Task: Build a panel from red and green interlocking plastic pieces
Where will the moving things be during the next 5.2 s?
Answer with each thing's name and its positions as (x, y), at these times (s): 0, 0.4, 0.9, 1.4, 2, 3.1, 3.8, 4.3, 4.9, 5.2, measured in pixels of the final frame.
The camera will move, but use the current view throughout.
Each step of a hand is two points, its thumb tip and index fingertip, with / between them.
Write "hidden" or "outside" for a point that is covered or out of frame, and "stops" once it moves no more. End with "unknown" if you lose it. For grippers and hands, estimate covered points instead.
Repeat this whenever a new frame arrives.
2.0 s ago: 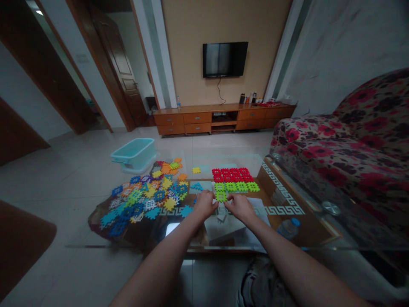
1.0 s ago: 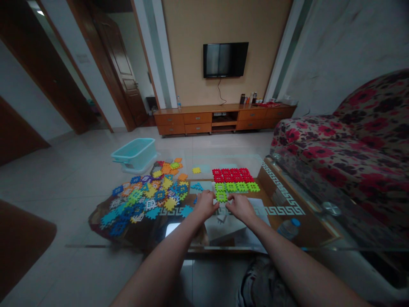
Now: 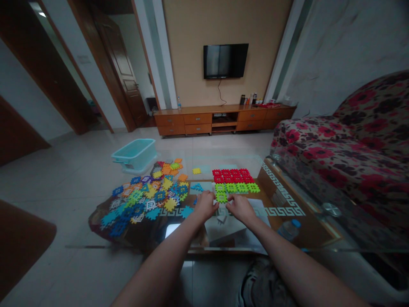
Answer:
left hand: (218, 203)/(216, 201) (219, 204)/(216, 201) (219, 204)/(216, 201) (219, 204)/(216, 200) (219, 203)/(216, 200) (187, 190)/(183, 183) (191, 193)/(186, 187) (191, 193)/(182, 183) (179, 189)/(175, 184) (173, 190)/(167, 187)
right hand: (230, 204)/(228, 201) (230, 204)/(228, 202) (230, 204)/(228, 201) (230, 204)/(228, 201) (231, 204)/(228, 202) (220, 211)/(220, 203) (220, 211)/(218, 205) stops

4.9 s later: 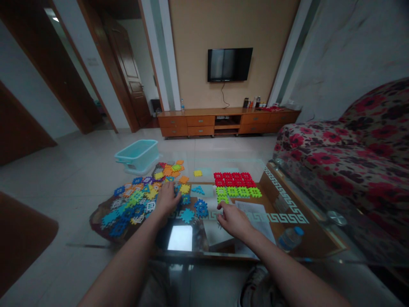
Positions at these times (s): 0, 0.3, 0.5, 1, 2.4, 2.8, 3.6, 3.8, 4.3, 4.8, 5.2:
green open-frame plastic piece: hidden hidden hidden (136, 198) (136, 198) (136, 198) (136, 198) (136, 198) (142, 193) (147, 188) (151, 184)
blue square interlocking piece: (185, 199) (185, 199) (185, 199) (191, 202) stops
left hand: (180, 191)/(176, 186) (174, 191)/(168, 189) (178, 192)/(169, 188) (183, 197)/(180, 192) (186, 199)/(181, 191) (187, 200)/(180, 194) (213, 200)/(213, 194) (212, 199)/(212, 189) (154, 189)/(149, 183) (144, 194)/(136, 189) (155, 185)/(146, 177)
right hand: (221, 215)/(219, 210) (221, 215)/(219, 210) (221, 215)/(219, 210) (221, 215)/(219, 210) (221, 216)/(219, 212) (221, 216)/(219, 212) (216, 201)/(217, 198) (215, 201)/(220, 203) (219, 200)/(223, 204) stops

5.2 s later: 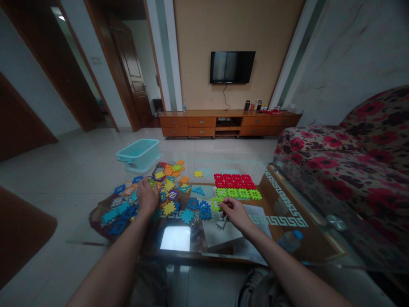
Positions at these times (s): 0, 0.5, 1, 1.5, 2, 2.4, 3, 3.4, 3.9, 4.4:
small green plastic insert: hidden hidden (196, 205) (199, 197) (207, 201) (212, 202) hidden hidden hidden hidden
green open-frame plastic piece: (152, 183) (175, 185) (176, 190) (178, 197) (180, 204) stops
left hand: (155, 184)/(147, 176) (180, 183)/(174, 172) (200, 204)/(199, 195) (203, 202)/(202, 191) (210, 201)/(206, 202) (214, 202)/(214, 202) (215, 207)/(213, 203) (214, 205)/(210, 201) (209, 198)/(210, 197) (211, 205)/(214, 202)
right hand: (219, 203)/(223, 206) (219, 203)/(222, 206) (219, 203)/(222, 206) (221, 201)/(222, 201) (225, 200)/(226, 194) (222, 200)/(222, 195) (218, 203)/(217, 198) (216, 207)/(215, 197) (219, 206)/(220, 192) (217, 210)/(215, 195)

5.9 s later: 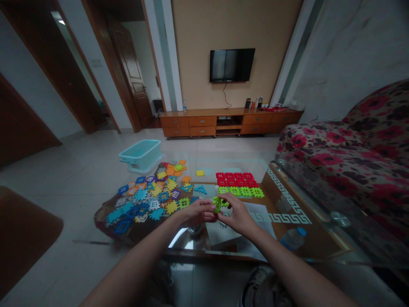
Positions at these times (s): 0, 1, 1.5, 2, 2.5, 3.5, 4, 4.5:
green square interlocking piece: (219, 204) (219, 208) (218, 210) (218, 204) (215, 198) (217, 197) (224, 195) (229, 194)
left hand: (215, 210)/(216, 207) (213, 219)/(219, 203) (213, 220)/(216, 207) (214, 213)/(213, 201) (213, 205)/(209, 195) (215, 205)/(211, 195) (222, 203)/(217, 199) (227, 200)/(224, 198)
right hand: (221, 212)/(216, 198) (222, 217)/(219, 202) (221, 219)/(218, 205) (219, 214)/(218, 195) (221, 204)/(223, 203) (223, 203)/(224, 202) (230, 198)/(231, 198) (236, 197)/(236, 197)

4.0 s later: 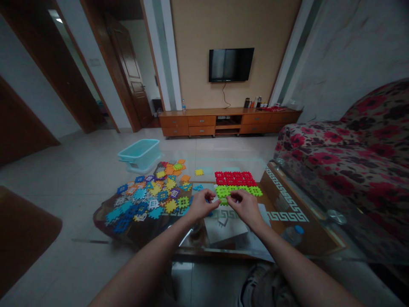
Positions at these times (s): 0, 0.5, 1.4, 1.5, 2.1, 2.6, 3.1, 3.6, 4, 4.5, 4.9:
green square interlocking piece: (222, 194) (228, 192) (240, 198) (240, 198) (236, 197) (236, 198) (233, 202) stops
left hand: (220, 202)/(216, 197) (225, 198)/(222, 196) (223, 204)/(225, 199) (225, 205)/(226, 201) (234, 202)/(232, 201) (236, 195)/(234, 200) (234, 205)/(229, 209) stops
right hand: (229, 197)/(229, 196) (234, 196)/(234, 195) (246, 202)/(247, 202) (246, 202)/(247, 202) (242, 201)/(243, 200) (241, 201)/(241, 199) (237, 209)/(235, 195) (237, 210)/(233, 196) (237, 209)/(233, 195) (237, 210)/(234, 195) (237, 210)/(234, 198)

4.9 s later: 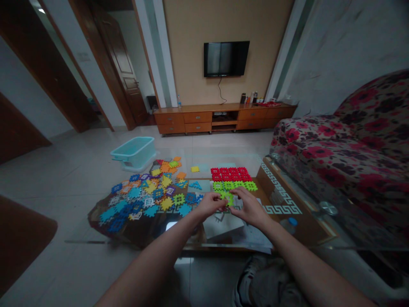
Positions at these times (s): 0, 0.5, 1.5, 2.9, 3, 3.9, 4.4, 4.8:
left hand: (231, 201)/(226, 205) (221, 212)/(226, 195) (223, 205)/(221, 192) (225, 204)/(220, 189) (224, 204)/(220, 189) (224, 205)/(220, 192) stops
right hand: (232, 206)/(229, 193) (233, 208)/(229, 195) (232, 203)/(232, 196) (235, 198)/(236, 196) (238, 197)/(238, 196) (238, 200)/(238, 200) stops

